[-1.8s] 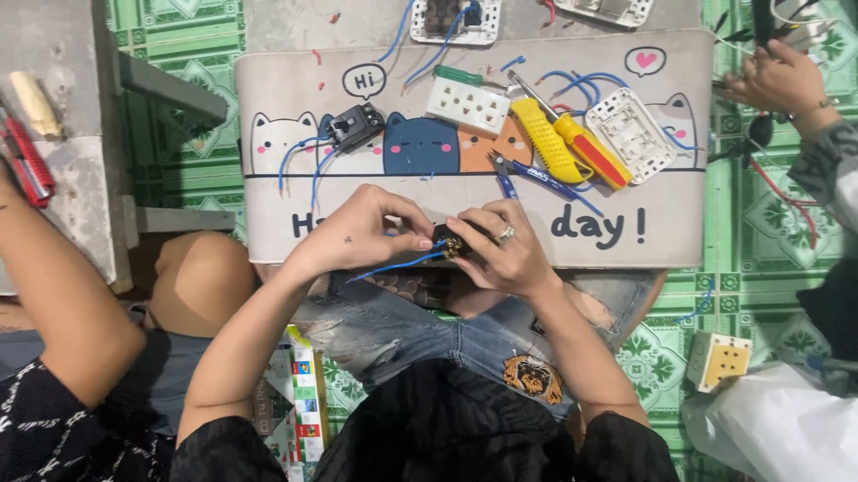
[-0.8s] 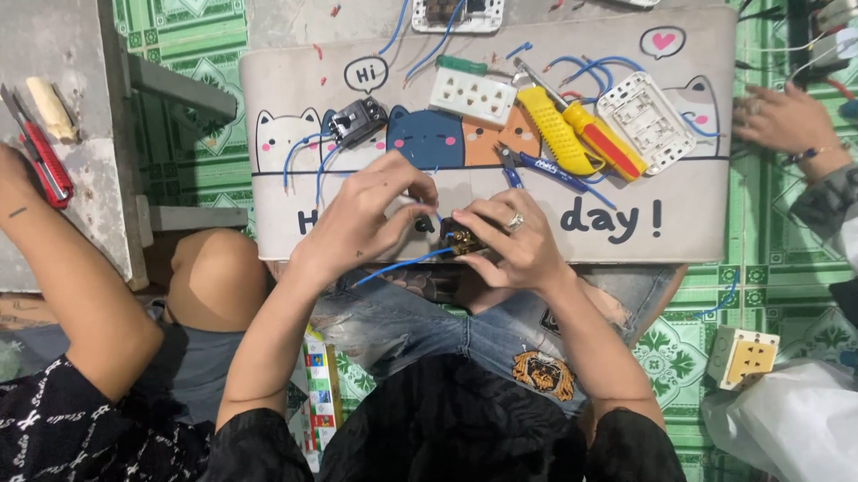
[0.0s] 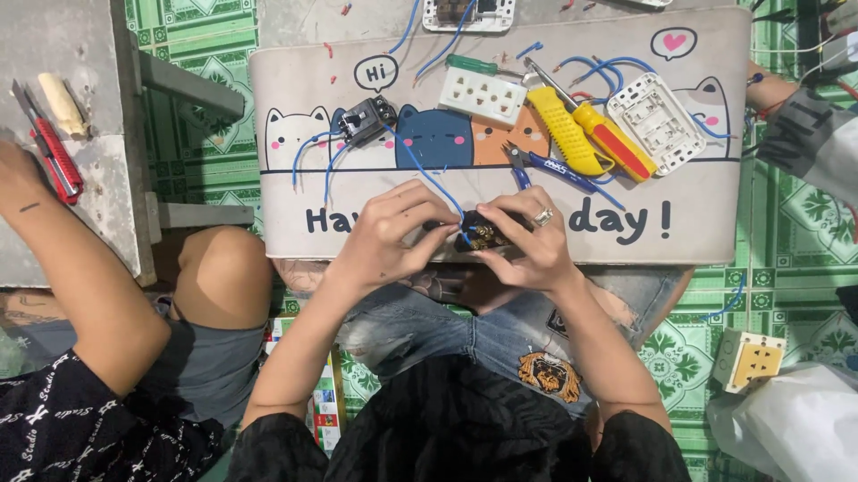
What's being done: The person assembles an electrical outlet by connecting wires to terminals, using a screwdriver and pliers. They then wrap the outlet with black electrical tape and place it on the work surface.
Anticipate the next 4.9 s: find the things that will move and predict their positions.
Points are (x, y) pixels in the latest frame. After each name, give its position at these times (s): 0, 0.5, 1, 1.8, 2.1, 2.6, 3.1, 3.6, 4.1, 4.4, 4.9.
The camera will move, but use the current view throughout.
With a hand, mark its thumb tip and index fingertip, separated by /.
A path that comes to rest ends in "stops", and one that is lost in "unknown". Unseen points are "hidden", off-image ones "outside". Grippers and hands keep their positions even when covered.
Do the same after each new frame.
black outlet base with blue wires: (485, 230) (488, 222) (498, 238) (543, 224) (560, 212) (552, 205) (527, 208) (516, 245) (516, 251) (514, 246) (524, 243)
white three-socket outlet cover: (481, 96) (481, 96) (481, 96) (481, 96) (481, 96) (485, 108) (450, 248) (490, 268) (498, 267) (494, 262) (501, 252)
left hand: (456, 223)/(458, 227) (448, 226)/(448, 228) (418, 209)/(424, 200) (463, 198)/(471, 187) (462, 132)/(482, 103) (478, 138)/(484, 88) (444, 254)/(462, 224) (467, 260)/(513, 260) (471, 265)/(518, 260) (464, 267)/(515, 259) (473, 260)/(523, 246)
right hand: (474, 250)/(477, 208) (473, 242)/(482, 197) (475, 259)/(488, 211) (508, 240)/(552, 193) (523, 216)/(580, 179) (553, 220)/(576, 174) (542, 227)/(535, 173) (518, 242)/(483, 210) (518, 232)/(480, 206) (533, 228)/(486, 189) (543, 232)/(486, 189)

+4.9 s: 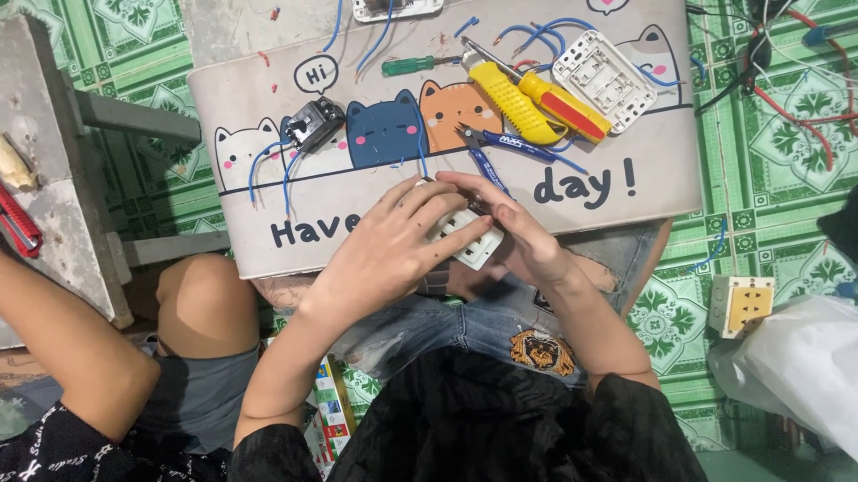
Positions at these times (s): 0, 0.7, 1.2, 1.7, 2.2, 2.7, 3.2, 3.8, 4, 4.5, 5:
black outlet base with blue wires: (491, 221) (507, 210) (519, 202) (520, 191) (509, 182) (518, 184) (522, 176) (518, 171) (515, 172) (476, 197) (452, 209)
white three-socket outlet cover: (464, 233) (475, 204) (508, 191) (544, 175) (531, 160) (517, 178) (491, 186) (526, 180) (536, 180) (506, 198) (414, 244)
left hand: (444, 246)/(490, 224) (418, 217)/(455, 177) (464, 213)/(483, 163) (508, 207)/(506, 162) (491, 203)/(508, 151) (494, 224)/(493, 185) (477, 218)/(464, 185) (496, 216)/(500, 173) (505, 208)/(509, 178) (483, 235)/(477, 197) (457, 255)/(453, 213)
right hand: (506, 206)/(446, 171) (472, 202)/(449, 155) (497, 224)/(518, 155) (512, 224)/(516, 157) (514, 212)/(515, 161) (519, 208)/(512, 173) (528, 196)/(531, 190) (526, 199)/(525, 185) (524, 193)/(521, 184) (490, 217)/(491, 208) (483, 223)/(464, 198)

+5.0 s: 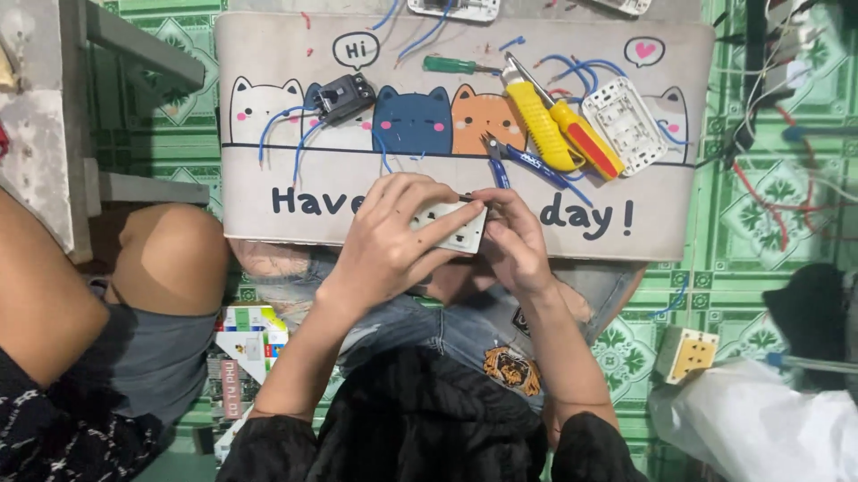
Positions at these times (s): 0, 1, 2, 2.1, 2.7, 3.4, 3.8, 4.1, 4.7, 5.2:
black outlet base with blue wires: (463, 208) (465, 210) (470, 209) (470, 209) (478, 205) hidden hidden hidden (516, 114) (520, 112)
white three-socket outlet cover: (444, 226) (443, 223) (451, 220) (452, 220) (457, 215) (470, 208) (485, 189) (495, 176) (512, 139) (518, 137)
left hand: (473, 249)/(480, 207) (466, 250)/(475, 214) (475, 244)/(485, 215) (477, 243)/(485, 214) (480, 241)/(494, 212) (473, 227)/(502, 185) (485, 206)/(505, 167) (512, 194)/(522, 155) (484, 139)/(501, 107) (481, 140)/(501, 115)
right hand: (491, 227)/(476, 200) (490, 234)/(481, 211) (492, 231)/(484, 200) (491, 232)/(483, 200) (490, 228)/(486, 191) (488, 216)/(494, 174) (508, 200)/(517, 160) (502, 188)/(517, 148) (537, 151)/(553, 112) (553, 147)/(564, 115)

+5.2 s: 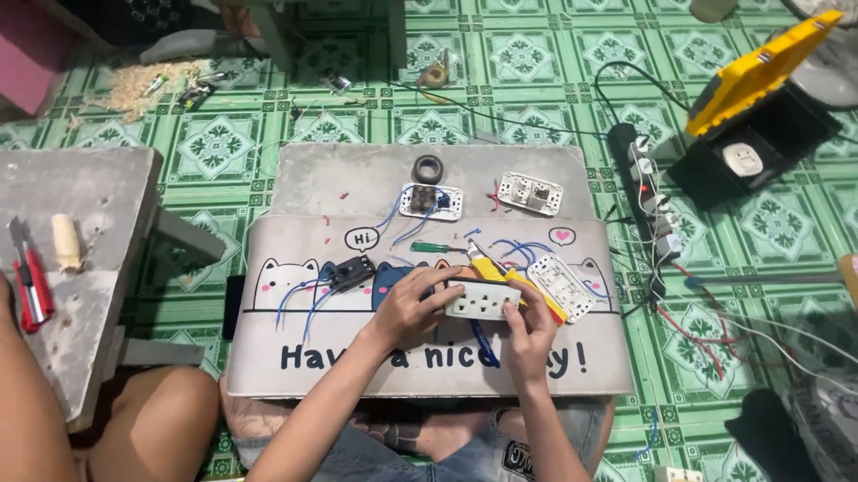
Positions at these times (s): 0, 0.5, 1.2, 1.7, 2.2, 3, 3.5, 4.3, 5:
black outlet base with blue wires: (480, 283) (484, 285) (474, 312) (475, 310) (475, 311) (471, 311) (473, 301) (471, 298) (472, 283)
left hand: (454, 303)/(467, 287) (453, 300)/(464, 284) (459, 311)/(456, 274) (453, 311)/(453, 275) (453, 299)/(454, 274) (452, 313)/(449, 292) (455, 315)/(450, 303) (460, 318)/(456, 294) (463, 309)/(469, 299)
right hand: (508, 306)/(511, 283) (505, 310)/(509, 286) (486, 326)/(501, 297) (505, 317)/(509, 295) (484, 318)/(504, 300) (487, 321)/(506, 292) (479, 327)/(500, 291) (474, 330)/(492, 294) (476, 323)/(499, 277)

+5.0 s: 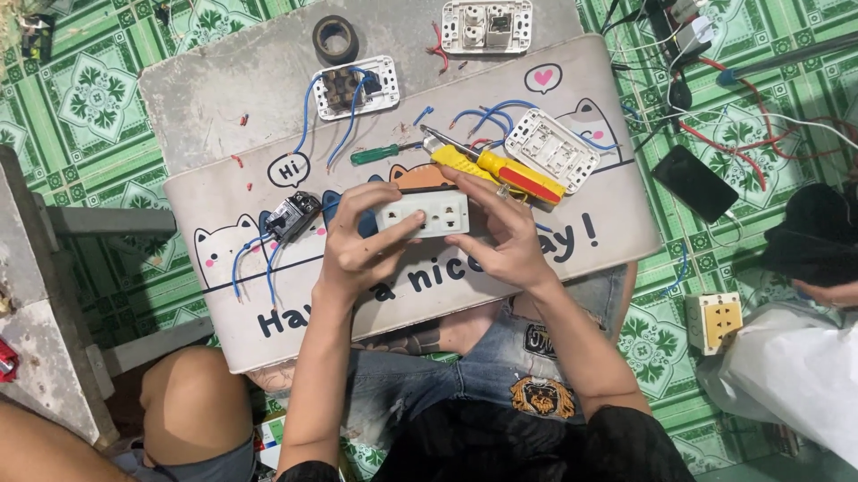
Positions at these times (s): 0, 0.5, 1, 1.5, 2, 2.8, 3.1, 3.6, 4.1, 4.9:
black outlet base with blue wires: (424, 195) (426, 201) (424, 196) (425, 200) (413, 193) (431, 203) (434, 210) (429, 203) (447, 211) (426, 199)
left hand: (422, 231)/(423, 219) (435, 236)/(425, 223) (430, 226)/(447, 210) (433, 232)/(447, 217) (430, 229)/(445, 214) (416, 242)/(413, 205) (415, 249)/(415, 214) (414, 243)/(414, 203) (420, 246)/(418, 210) (432, 248)/(436, 216)
right hand: (445, 240)/(454, 179) (440, 255)/(443, 199) (458, 222)/(445, 185) (460, 217)/(446, 187) (453, 218)/(442, 185) (453, 231)/(446, 191) (446, 236)/(446, 196) (446, 236)/(445, 199) (446, 236)/(448, 204) (458, 233)/(457, 199)

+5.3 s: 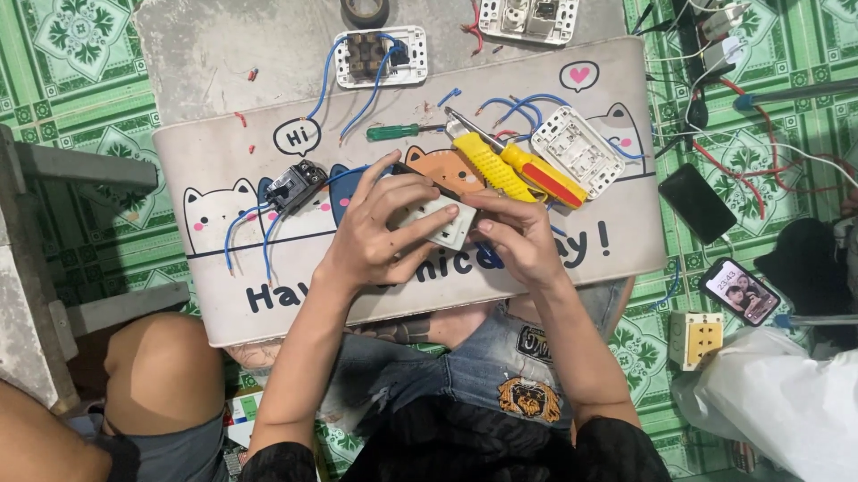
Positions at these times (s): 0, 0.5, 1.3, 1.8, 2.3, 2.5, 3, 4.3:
black outlet base with blue wires: (437, 190) (436, 192) (435, 220) (417, 268) (417, 277) (416, 278) (440, 275) (480, 265)
white three-socket outlet cover: (436, 218) (432, 217) (422, 230) (392, 273) (387, 284) (387, 284) (426, 300) (459, 298)
left hand: (442, 239)/(455, 219) (436, 238)/(455, 217) (422, 259)/(437, 240) (400, 316)/(394, 306) (396, 334)/(385, 329) (394, 343)/(387, 328) (437, 314)/(443, 283) (477, 315)/(485, 280)
right hand: (479, 226)/(464, 196) (477, 225)/(464, 195) (464, 267)/(457, 233) (421, 325)/(424, 299) (417, 333)/(420, 315) (416, 337)/(420, 315) (463, 299)/(445, 257) (501, 281)/(474, 245)

